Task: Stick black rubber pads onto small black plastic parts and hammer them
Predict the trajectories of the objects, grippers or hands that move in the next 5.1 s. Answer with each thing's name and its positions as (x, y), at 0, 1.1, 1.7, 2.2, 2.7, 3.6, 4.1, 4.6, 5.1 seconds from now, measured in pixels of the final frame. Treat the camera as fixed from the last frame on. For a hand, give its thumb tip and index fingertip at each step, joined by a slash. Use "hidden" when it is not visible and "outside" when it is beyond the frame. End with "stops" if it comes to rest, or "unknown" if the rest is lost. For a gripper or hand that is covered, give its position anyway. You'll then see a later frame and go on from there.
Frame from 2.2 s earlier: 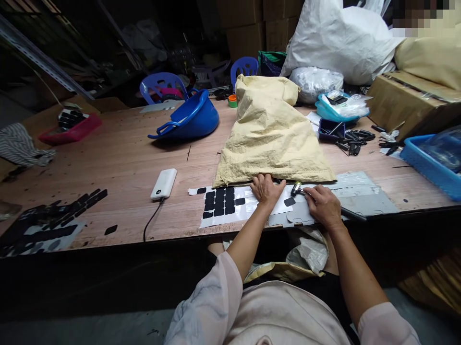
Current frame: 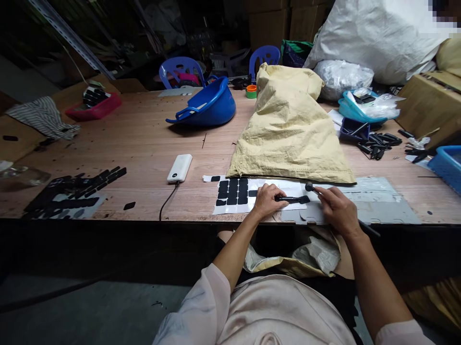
small metal hammer with black handle: (333, 203) (333, 199) (334, 200) (334, 201) (335, 198) (314, 212) (314, 214) (317, 216) (337, 203)
small black plastic part: hidden hidden hidden (289, 183) (286, 201) stops
left hand: (286, 202)/(286, 198) (292, 238)/(291, 227) (290, 171)/(288, 171) (289, 188)/(287, 187) (285, 205)/(284, 200) stops
right hand: (320, 196)/(314, 187) (324, 193)/(320, 188) (324, 194)/(319, 189) (324, 194)/(319, 189) (325, 193)/(320, 189) (301, 204)/(294, 196) (301, 207)/(292, 195) (306, 209)/(297, 199) (325, 195)/(320, 191)

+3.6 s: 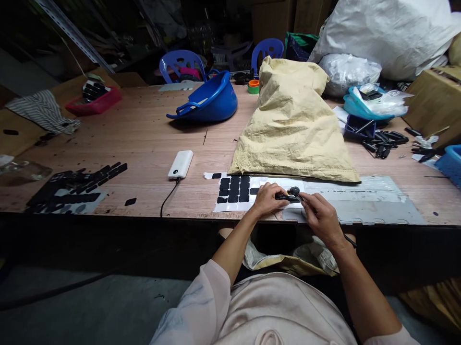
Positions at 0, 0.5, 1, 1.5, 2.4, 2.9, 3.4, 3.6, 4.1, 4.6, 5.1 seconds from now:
small metal hammer with black handle: (317, 212) (317, 213) (319, 215) (340, 202) (337, 200) (337, 201) (336, 202) (337, 202) (338, 202) (331, 210) (321, 212)
left hand: (287, 203)/(287, 197) (288, 203)/(287, 199) (287, 201)/(289, 198) (287, 203)/(287, 198) (291, 217)/(293, 211) (292, 167)/(295, 164) (307, 173)/(302, 173) (302, 174)/(298, 176) (285, 203)/(285, 198) (288, 202)/(289, 196) (290, 200)/(290, 196)
right hand: (304, 203)/(296, 194) (303, 206)/(294, 194) (308, 208)/(299, 198) (327, 194)/(322, 190) (326, 194)/(323, 189) (326, 195)/(323, 190) (326, 196)/(322, 190) (326, 195)/(323, 190) (326, 195)/(323, 190) (319, 199)/(312, 190) (309, 205)/(302, 194)

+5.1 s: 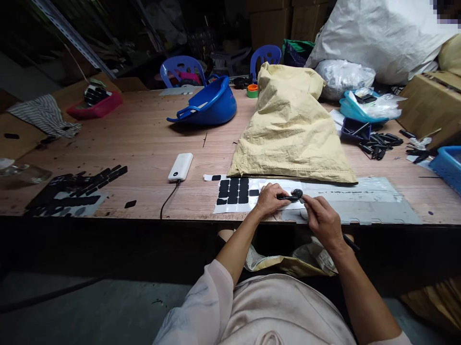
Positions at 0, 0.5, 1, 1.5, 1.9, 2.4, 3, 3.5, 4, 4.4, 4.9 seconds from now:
small metal hammer with black handle: (318, 213) (335, 207) (338, 202) (338, 201) (338, 201) (338, 202) (339, 202) (318, 213) (321, 215) (332, 201) (331, 200)
left hand: (288, 201)/(288, 198) (288, 203)/(288, 197) (288, 205)/(288, 200) (289, 243)/(290, 231) (273, 175)/(275, 170) (278, 170)/(274, 171) (286, 206)/(286, 200) (285, 206)/(286, 201) (285, 205)/(286, 201) (286, 207)/(286, 200) (287, 212)/(286, 205)
right hand: (307, 205)/(300, 195) (322, 196)/(318, 189) (326, 194)/(322, 190) (326, 194)/(323, 189) (326, 194)/(323, 189) (326, 195)/(322, 190) (327, 195)/(322, 190) (305, 206)/(296, 196) (308, 207)/(300, 199) (319, 195)/(313, 190) (318, 194)/(313, 189)

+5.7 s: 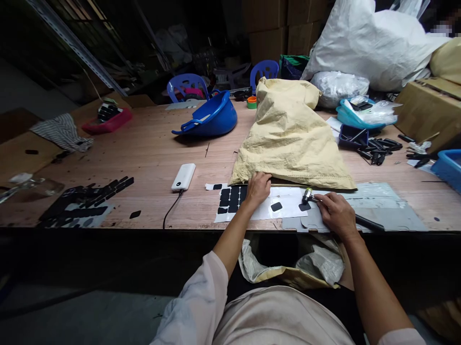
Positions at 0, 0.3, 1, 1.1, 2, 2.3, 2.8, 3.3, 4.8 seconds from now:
small metal hammer with black handle: (332, 206) (332, 206) (332, 206) (332, 206) (315, 214) (316, 218) (328, 211) (333, 206) (332, 207)
small black plastic part: hidden hidden hidden (275, 186) (284, 203) (285, 203) (284, 204) (284, 206) hidden
left hand: (268, 180)/(272, 177) (265, 167)/(267, 166) (266, 185)/(272, 182) (275, 191)/(278, 188) (287, 209)/(286, 204) (287, 208)/(286, 204) (286, 209)/(286, 204) (285, 210)/(285, 205) (255, 191)/(254, 189)
right hand: (319, 200)/(314, 196) (319, 200)/(314, 196) (319, 200)/(314, 196) (319, 200)/(314, 196) (303, 210)/(294, 197) (304, 211)/(294, 201) (317, 203)/(310, 194) (320, 200)/(316, 194) (320, 201)/(316, 195)

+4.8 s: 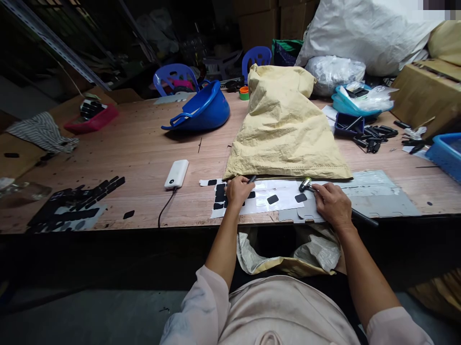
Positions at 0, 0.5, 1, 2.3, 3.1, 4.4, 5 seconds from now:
small black plastic part: (251, 180) (282, 199) (283, 200) (284, 200) hidden hidden hidden
left hand: (251, 185)/(250, 183) (278, 204)/(281, 199) (286, 204)/(285, 198) (285, 205)/(285, 199) (286, 241)/(288, 231) (258, 155)/(262, 148) (260, 175)/(259, 172)

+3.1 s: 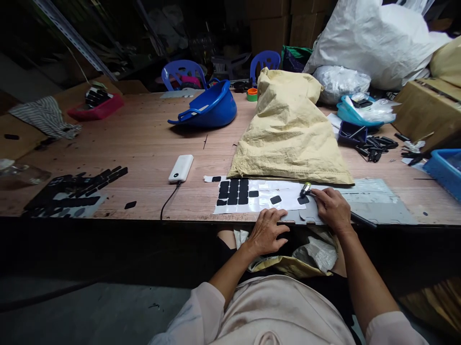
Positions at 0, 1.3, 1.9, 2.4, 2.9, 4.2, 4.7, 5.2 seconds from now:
small metal hammer with black handle: (328, 201) (328, 202) (328, 203) (329, 202) (312, 213) (335, 202) stops
left hand: (286, 241)/(288, 232) (263, 155)/(267, 149) (263, 176)/(263, 173) (287, 204)/(287, 199) (289, 205)/(288, 201) (290, 211)/(288, 206) (290, 236)/(290, 226) (256, 165)/(261, 157)
right hand: (317, 197)/(311, 190) (317, 196)/(313, 192) (317, 197)/(313, 192) (317, 196)/(314, 192) (302, 207)/(294, 196) (322, 195)/(319, 189) stops

